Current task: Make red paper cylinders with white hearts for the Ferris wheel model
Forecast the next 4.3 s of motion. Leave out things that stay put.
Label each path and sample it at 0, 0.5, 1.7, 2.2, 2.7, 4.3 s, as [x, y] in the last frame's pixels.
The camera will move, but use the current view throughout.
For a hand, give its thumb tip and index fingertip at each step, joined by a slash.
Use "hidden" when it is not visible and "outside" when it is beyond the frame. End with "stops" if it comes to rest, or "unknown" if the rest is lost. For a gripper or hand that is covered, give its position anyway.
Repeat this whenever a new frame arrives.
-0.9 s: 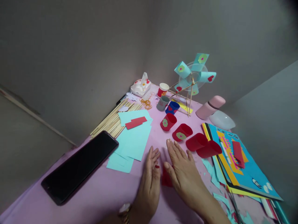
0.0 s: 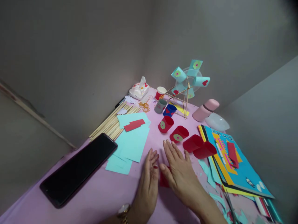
red paper cylinder with white heart: [177, 173] [177, 173] [177, 173] [177, 173] [177, 173] [174, 183]
red paper strip: [164, 180] [164, 180] [164, 180] [164, 180] [165, 173] [168, 185]
left hand: [154, 167]/[153, 152] [154, 166]/[153, 151] [156, 162]/[154, 149] [154, 184]/[148, 169] [160, 194]/[157, 188] [160, 190]/[165, 195]
right hand: [160, 163]/[163, 144] [161, 161]/[164, 140] [202, 191]/[197, 175] [190, 194]/[189, 167] [185, 198]/[187, 174] [204, 206]/[192, 207]

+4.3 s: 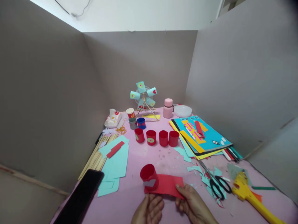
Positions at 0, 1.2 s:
red paper cylinder with white heart: [149, 177] [153, 194]
red paper strip: [166, 185] [172, 188]
left hand: [149, 190]/[156, 192] [146, 189]/[150, 184]
right hand: [174, 181]/[173, 188] [190, 174]/[187, 176]

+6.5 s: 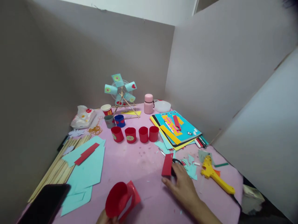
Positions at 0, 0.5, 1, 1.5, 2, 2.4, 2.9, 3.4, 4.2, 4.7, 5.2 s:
red paper cylinder with white heart: hidden hidden hidden [138, 177] [130, 166] stops
red paper strip: [167, 166] [191, 145] [191, 150] stops
right hand: [165, 175]/[166, 166] [195, 155]/[192, 150] [168, 164]/[163, 163] [150, 161]/[146, 168] [149, 161]/[144, 166] [150, 161]/[144, 168] [150, 161]/[144, 168] [150, 162]/[144, 170] [150, 163]/[145, 170] [147, 169]/[144, 173] [145, 175]/[144, 175]

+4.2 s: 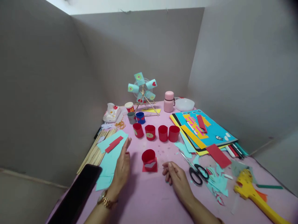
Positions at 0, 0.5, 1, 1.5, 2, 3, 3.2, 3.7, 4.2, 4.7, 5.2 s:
red paper cylinder with white heart: [149, 161] [149, 161] [149, 161] [149, 161] [149, 165] [137, 183] [137, 183] [137, 183] [148, 177] [148, 177] [145, 178]
left hand: [128, 153]/[128, 139] [142, 173]/[137, 156] [146, 179]/[142, 160] [146, 180]/[143, 158] [145, 177]/[145, 156] unknown
right hand: [169, 162]/[163, 168] [166, 167]/[162, 170] [163, 173]/[162, 172] [162, 173]/[161, 173] [163, 172]/[160, 172] [134, 156]/[139, 138] [135, 166]/[139, 145] [164, 167]/[162, 171] [162, 173]/[161, 177] [162, 177]/[162, 181] [159, 176]/[160, 182]

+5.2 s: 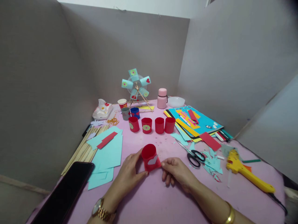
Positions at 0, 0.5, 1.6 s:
red paper cylinder with white heart: [150, 156] [151, 157] [154, 163]
left hand: [146, 171]/[147, 150] [149, 170]/[147, 148] [145, 162]/[150, 155]

